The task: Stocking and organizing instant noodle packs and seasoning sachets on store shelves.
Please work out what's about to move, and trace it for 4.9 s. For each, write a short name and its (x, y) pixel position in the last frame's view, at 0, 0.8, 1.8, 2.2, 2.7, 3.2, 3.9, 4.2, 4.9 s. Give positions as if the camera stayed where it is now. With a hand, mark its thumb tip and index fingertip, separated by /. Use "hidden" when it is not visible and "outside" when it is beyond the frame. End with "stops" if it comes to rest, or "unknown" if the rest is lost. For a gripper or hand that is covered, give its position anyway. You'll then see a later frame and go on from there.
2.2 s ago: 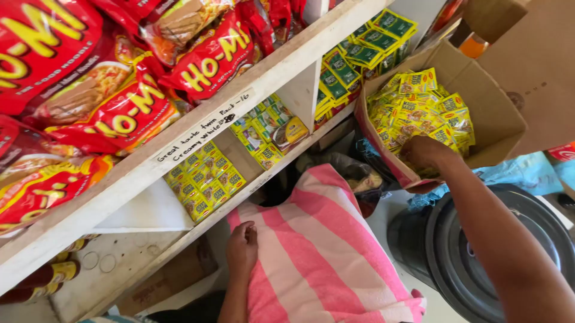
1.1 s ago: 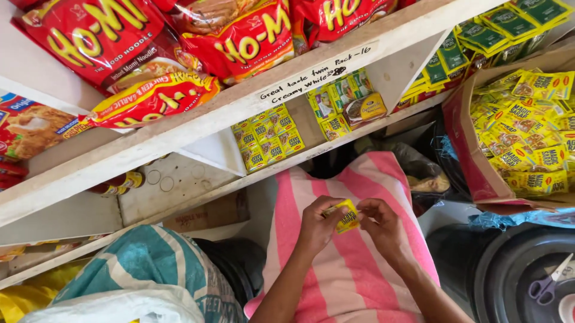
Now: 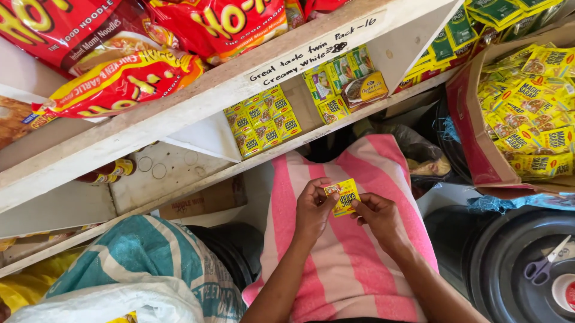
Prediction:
yellow Magic Sarap sachet: (342, 197) (344, 195) (312, 158) hidden hidden hidden hidden hidden hidden
left hand: (337, 193)/(331, 181) (333, 191)/(329, 183) (304, 166)/(300, 161) (287, 107)/(281, 99) (301, 102)/(295, 94) (297, 103)/(291, 96) (321, 169)/(314, 161) (327, 180)/(321, 174) (321, 181)/(317, 176)
right hand: (355, 202)/(351, 201) (356, 201)/(354, 201) (363, 198)/(359, 197) (364, 193)/(361, 193) (357, 193)/(356, 193) (362, 191)/(359, 191) (449, 152)/(444, 150) (514, 139)/(512, 122) (507, 151)/(500, 144)

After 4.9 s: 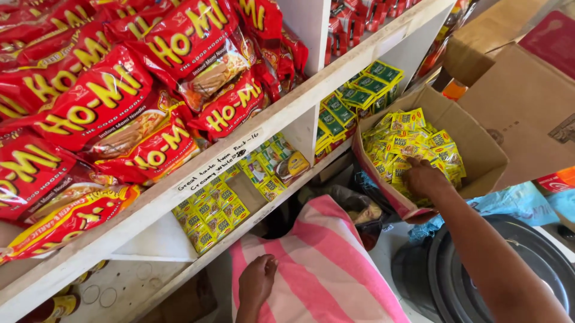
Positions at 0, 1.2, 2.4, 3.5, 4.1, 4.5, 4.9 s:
left hand: (276, 261)/(272, 257) (291, 267)/(293, 261) (293, 258)/(294, 259) stops
right hand: (410, 187)/(405, 182) (309, 265)/(308, 262) (302, 260)/(302, 260) (304, 254)/(302, 252) (304, 254)/(302, 251) (304, 255)/(299, 253) (305, 258)/(298, 256)

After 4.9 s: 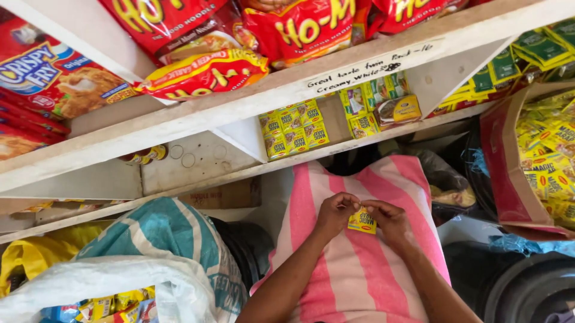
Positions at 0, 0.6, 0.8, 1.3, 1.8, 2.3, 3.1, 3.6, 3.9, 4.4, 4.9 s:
yellow Magic Sarap sachet: (363, 219) (369, 218) (367, 218) (365, 215) (367, 204) (367, 193) hidden hidden hidden hidden hidden
left hand: (358, 205)/(358, 203) (359, 206)/(360, 206) (358, 205)/(359, 203) (359, 205)/(360, 206) (361, 206)/(360, 205) (358, 203)/(358, 201) (318, 120)/(307, 110) (326, 116)/(317, 104) (328, 119)/(322, 108) (324, 126)/(324, 118) (323, 125)/(323, 115)
right hand: (370, 209)/(363, 204) (379, 203)/(370, 206) (378, 206)/(373, 205) (372, 207)/(367, 201) (368, 208)/(366, 202) (378, 205)/(375, 202) (375, 203)/(370, 201) stops

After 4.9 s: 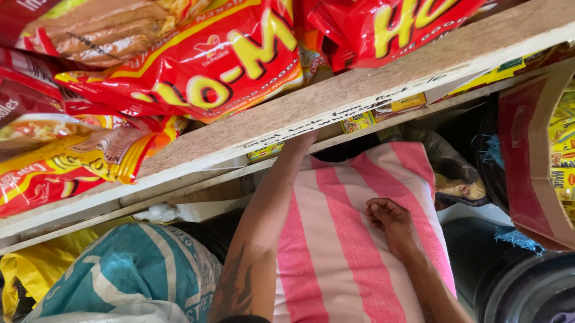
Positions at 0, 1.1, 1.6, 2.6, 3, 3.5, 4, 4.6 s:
yellow Magic Sarap sachet: hidden hidden hidden (377, 235) (369, 229) (364, 218) (340, 151) hidden
left hand: (318, 113)/(317, 100) (319, 196)/(316, 183) (319, 199)/(317, 190) (363, 226)/(364, 225) (362, 222)/(363, 222) (357, 219)/(358, 219) (331, 163)/(331, 165) (314, 128)/(312, 122)
right hand: (375, 207)/(370, 204) outside (548, 187)/(552, 186) (390, 224)/(385, 216) (380, 225)/(377, 221) (378, 224)/(373, 226) (354, 156)/(353, 158) (334, 128)/(332, 126)

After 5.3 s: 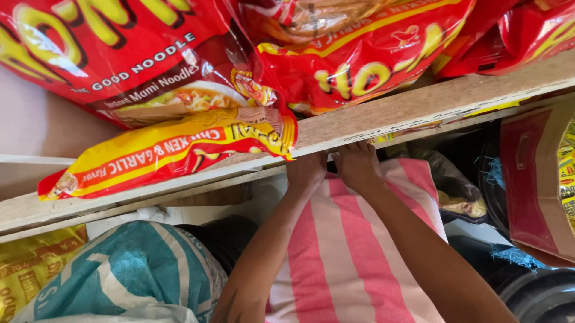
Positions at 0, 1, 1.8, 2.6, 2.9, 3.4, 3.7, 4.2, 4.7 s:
left hand: (325, 151)/(323, 150) (324, 155)/(322, 152) (325, 146)/(324, 129) (333, 150)/(330, 140) (326, 184)/(329, 170) (332, 209)/(335, 198) (333, 209)/(335, 200) (331, 206)/(332, 198) (334, 211)/(334, 202)
right hand: (334, 158)/(339, 151) (330, 159)/(338, 151) (330, 162)/(338, 148) (350, 182)/(351, 162) (427, 228)/(434, 212) outside outside outside outside

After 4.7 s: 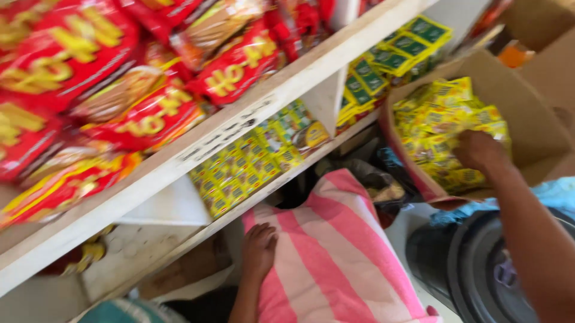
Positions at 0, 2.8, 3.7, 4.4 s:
left hand: (276, 236)/(274, 229) (278, 234)/(276, 228) (278, 239)/(266, 221) (273, 235)/(259, 221)
right hand: (459, 149)/(465, 144) (504, 180)/(508, 142) (420, 116)/(419, 99) (437, 141)/(435, 134)

